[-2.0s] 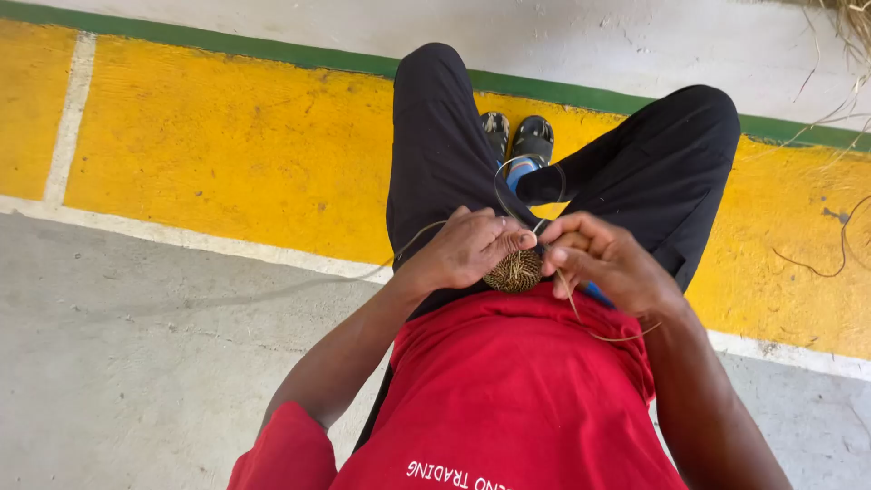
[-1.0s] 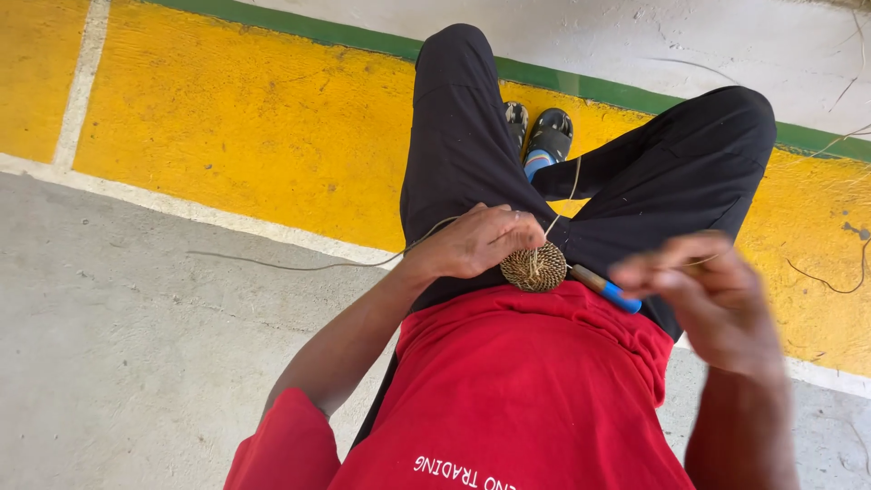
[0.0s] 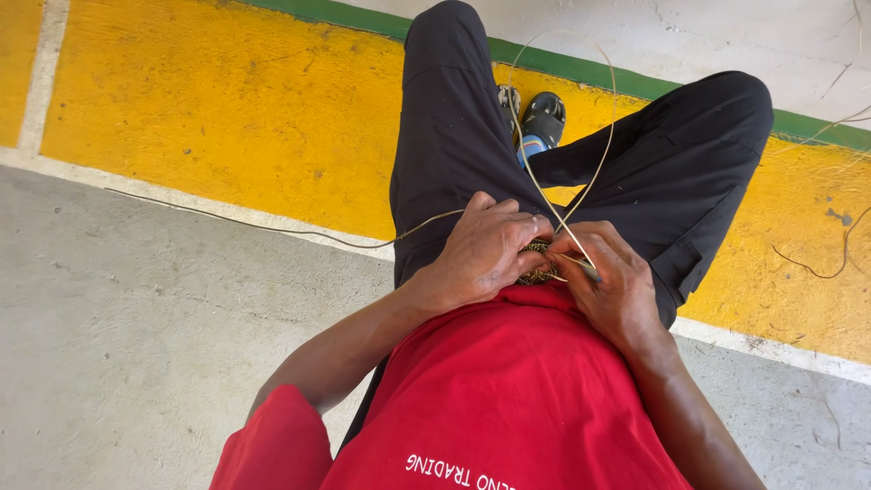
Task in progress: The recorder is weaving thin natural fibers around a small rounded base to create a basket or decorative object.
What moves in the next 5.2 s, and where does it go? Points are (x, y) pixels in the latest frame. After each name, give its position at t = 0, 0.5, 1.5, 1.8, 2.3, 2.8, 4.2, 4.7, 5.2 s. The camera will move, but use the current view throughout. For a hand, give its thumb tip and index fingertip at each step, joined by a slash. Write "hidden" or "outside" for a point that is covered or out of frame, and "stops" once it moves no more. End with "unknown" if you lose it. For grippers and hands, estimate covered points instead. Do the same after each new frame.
small round woven fiber disc: (538, 264) (536, 265) (530, 235) (536, 242) (538, 244) (539, 245) (528, 254) (525, 251) (528, 247)
awl with blue and brown handle: (591, 272) (593, 269) (598, 264) (578, 274) (573, 285) stops
long pale weaving fiber strand: (565, 31) (606, 3) (577, 45) (644, 75) (573, 53) (606, 80) (556, 24) (600, 63) (595, 65)
left hand: (545, 264)/(547, 245) (547, 269)/(549, 245) (533, 240)/(526, 219) (536, 245)/(525, 225) (539, 253)/(528, 232) (542, 252)/(532, 227) (537, 264)/(538, 255) (534, 264)/(534, 258) (532, 259)/(532, 248)
right hand: (556, 257)/(558, 245) (547, 261)/(557, 250) (605, 287)/(614, 272) (576, 289)/(588, 274) (570, 304)/(580, 293) (567, 296)/(576, 286) (570, 313)/(580, 301) (569, 298)/(577, 290) (569, 302)/(577, 292)

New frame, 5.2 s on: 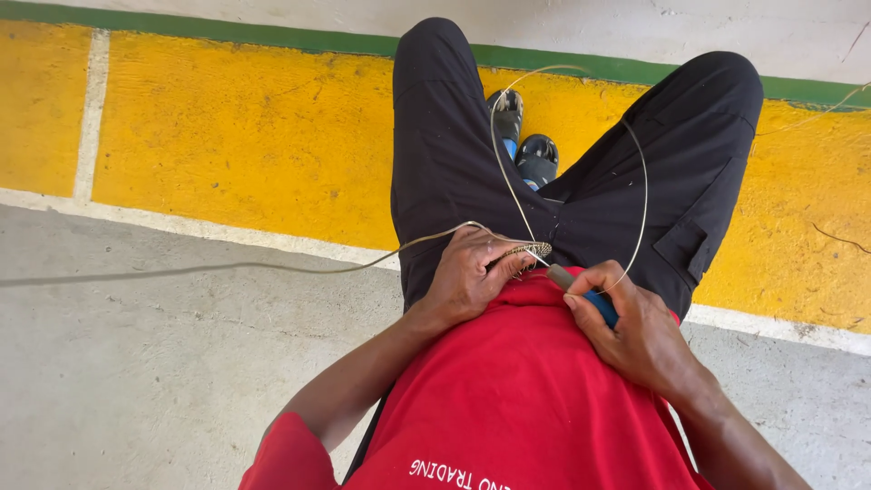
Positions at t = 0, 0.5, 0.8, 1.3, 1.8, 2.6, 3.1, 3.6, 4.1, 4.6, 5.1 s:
small round woven fiber disc: (525, 250) (530, 252) (532, 255) (534, 255) (535, 252) (542, 251) (544, 250) (547, 248) (549, 259) (546, 248) (549, 254)
awl with blue and brown handle: (577, 287) (584, 289) (580, 289) (584, 291) (586, 289) (593, 288) (592, 288) (599, 284) (593, 292) (606, 294) (597, 288)
long pale weaving fiber strand: (572, 67) (617, 29) (618, 34) (598, 23) (633, 22) (646, 90) (651, 24) (645, 126) (631, 34) (673, 122) (637, 34)
left hand: (530, 262)/(530, 251) (531, 260)/(529, 251) (534, 268)/(533, 254) (536, 266)/(533, 259) (535, 263)/(537, 255) (544, 261)/(540, 255) (541, 260)/(540, 256) (545, 261)/(543, 253) (545, 273)/(544, 261) (546, 264)/(537, 252) (549, 273)/(544, 266)
right hand: (571, 302)/(579, 291) (579, 300)/(590, 289) (576, 306)/(586, 293) (580, 301)/(587, 288) (581, 305)/(591, 293) (587, 301)/(600, 286) (586, 306)/(597, 292) (594, 290)/(602, 283) (593, 313)/(599, 299) (601, 305)/(613, 293) (589, 302)/(599, 294)

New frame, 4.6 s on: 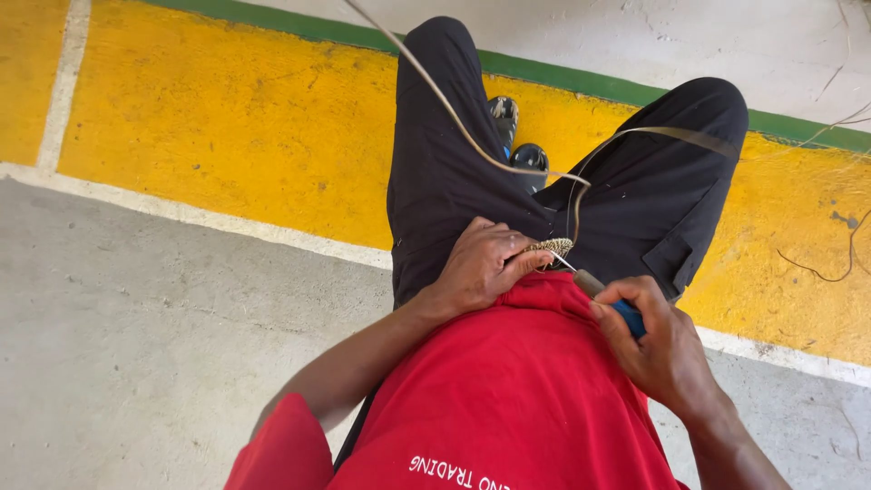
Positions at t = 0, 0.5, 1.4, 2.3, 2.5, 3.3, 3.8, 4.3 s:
small round woven fiber disc: (547, 248) (550, 254) (551, 247) (552, 250) (554, 257) (526, 226) (536, 253) (538, 260)
awl with blue and brown handle: (604, 297) (595, 291) (592, 275) (603, 294) (597, 298) (602, 293) (619, 296) (642, 301)
long pale weaving fiber strand: (680, 133) (654, 44) (660, 161) (745, 147) (717, 127) (673, 105) (690, 87) (721, 38)
left hand: (547, 263)/(537, 252) (550, 272)/(544, 266) (554, 267)/(539, 251) (551, 260)/(541, 259) (550, 270)/(544, 265) (512, 224)/(521, 214) (520, 252)/(521, 231) (529, 264)/(522, 248)
right hand: (597, 307)/(610, 297) (585, 304)/(595, 296) (605, 283)/(607, 279) (596, 306)/(604, 295) (589, 308)/(600, 295) (599, 323)/(602, 310) (579, 259)/(588, 250) (574, 267)/(581, 258)

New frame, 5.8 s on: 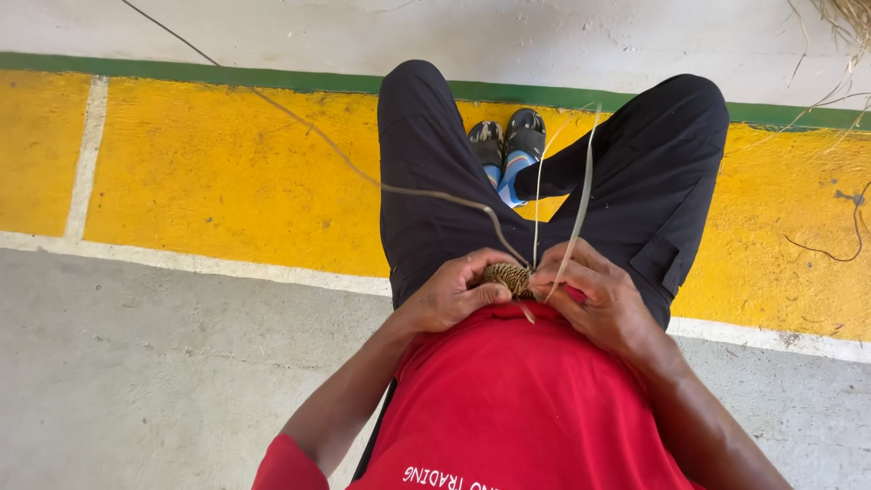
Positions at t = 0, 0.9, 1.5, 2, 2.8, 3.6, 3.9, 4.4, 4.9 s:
small round woven fiber disc: (506, 278) (514, 279) (490, 283) (489, 282) (500, 285) (502, 277) (509, 278) (514, 276) (525, 283)
long pale weaving fiber strand: (595, 109) (597, 256) (544, 268) (562, 251) (524, 274) (583, 171) (540, 180) (582, 190) (636, 310)
left hand: (508, 293)/(518, 270) (506, 284)/(515, 274) (451, 271)/(450, 255) (471, 262)/(460, 250) (493, 275)/(485, 264) (506, 260)/(513, 256) (508, 261)/(512, 256) (513, 258)/(525, 252) (511, 269)/(531, 262)
right hand: (542, 289)/(539, 274) (604, 170)/(605, 169) (514, 293)/(513, 278) (518, 291)/(516, 279) (515, 291)/(513, 278) (526, 274)/(523, 266) (526, 233)/(520, 228) (523, 229)/(521, 246) (556, 259)/(550, 263)

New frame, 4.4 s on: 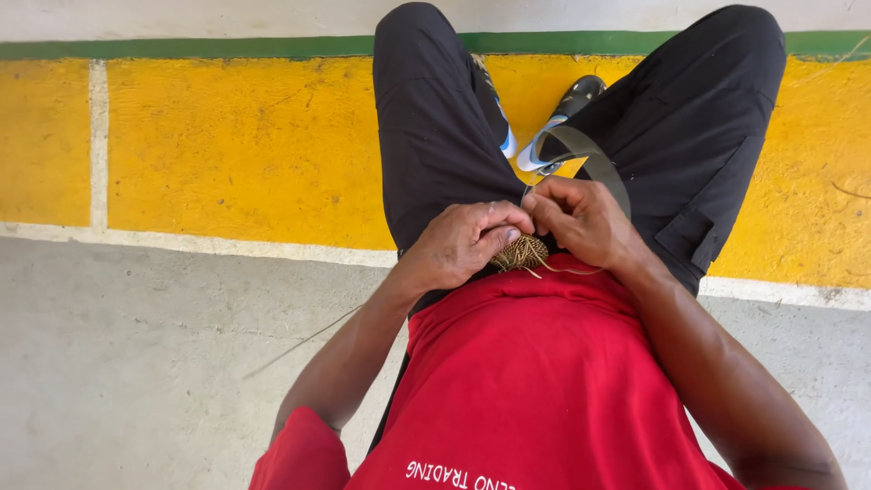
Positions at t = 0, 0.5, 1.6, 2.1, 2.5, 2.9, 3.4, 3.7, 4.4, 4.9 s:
small round woven fiber disc: (520, 252) (533, 258) (536, 254) (540, 259) (517, 244) (520, 241) (517, 241) (522, 245) (525, 242) (532, 244)
awl with blue and brown handle: (626, 267) (626, 267) (626, 267) (626, 267) (626, 267) (626, 267) (626, 267) (626, 267) (598, 229) (612, 272)
long pale weaving fiber strand: (592, 152) (654, 281) (595, 270) (592, 181) (587, 81) outside (697, 82) (714, 17) (696, 95) (774, 232)
left hand: (518, 234)/(531, 226) (517, 245)/(538, 235) (529, 243)/(553, 236) (535, 242)/(553, 240) (511, 222)/(525, 220) (513, 218)/(526, 210) (517, 221)/(531, 207) (521, 223)/(535, 209) (519, 230)/(530, 214) (521, 240)/(534, 225)
right hand: (529, 200)/(529, 218) (565, 232)/(559, 236) (579, 145)/(567, 157) unknown

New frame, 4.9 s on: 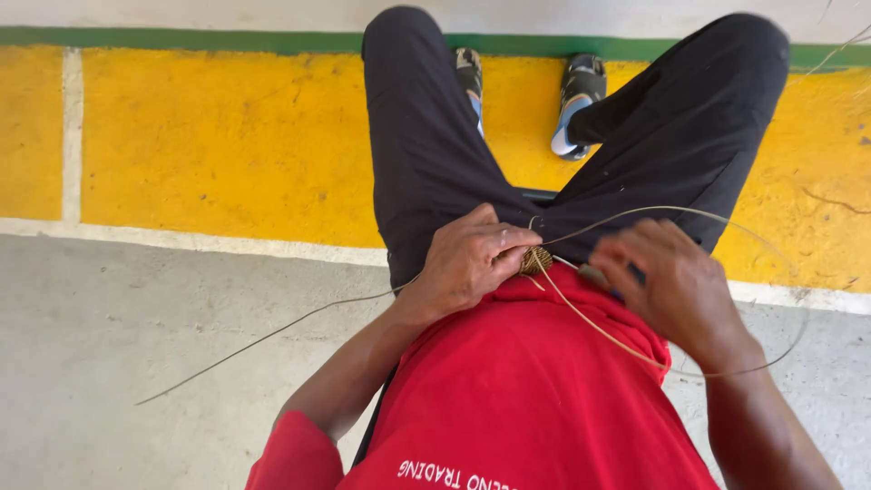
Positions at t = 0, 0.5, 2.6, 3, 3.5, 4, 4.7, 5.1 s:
long pale weaving fiber strand: (776, 252) (595, 305) hidden (554, 143) (514, 73) outside outside (724, 15)
left hand: (522, 256)/(536, 240) (519, 261)/(538, 247) (528, 239)/(535, 236) (540, 236)/(539, 233) (525, 214)/(525, 227) (522, 224)/(529, 222) (528, 236)/(539, 224) (529, 243)/(543, 225)
right hand: (587, 268)/(596, 255) (623, 75)/(622, 78) unknown

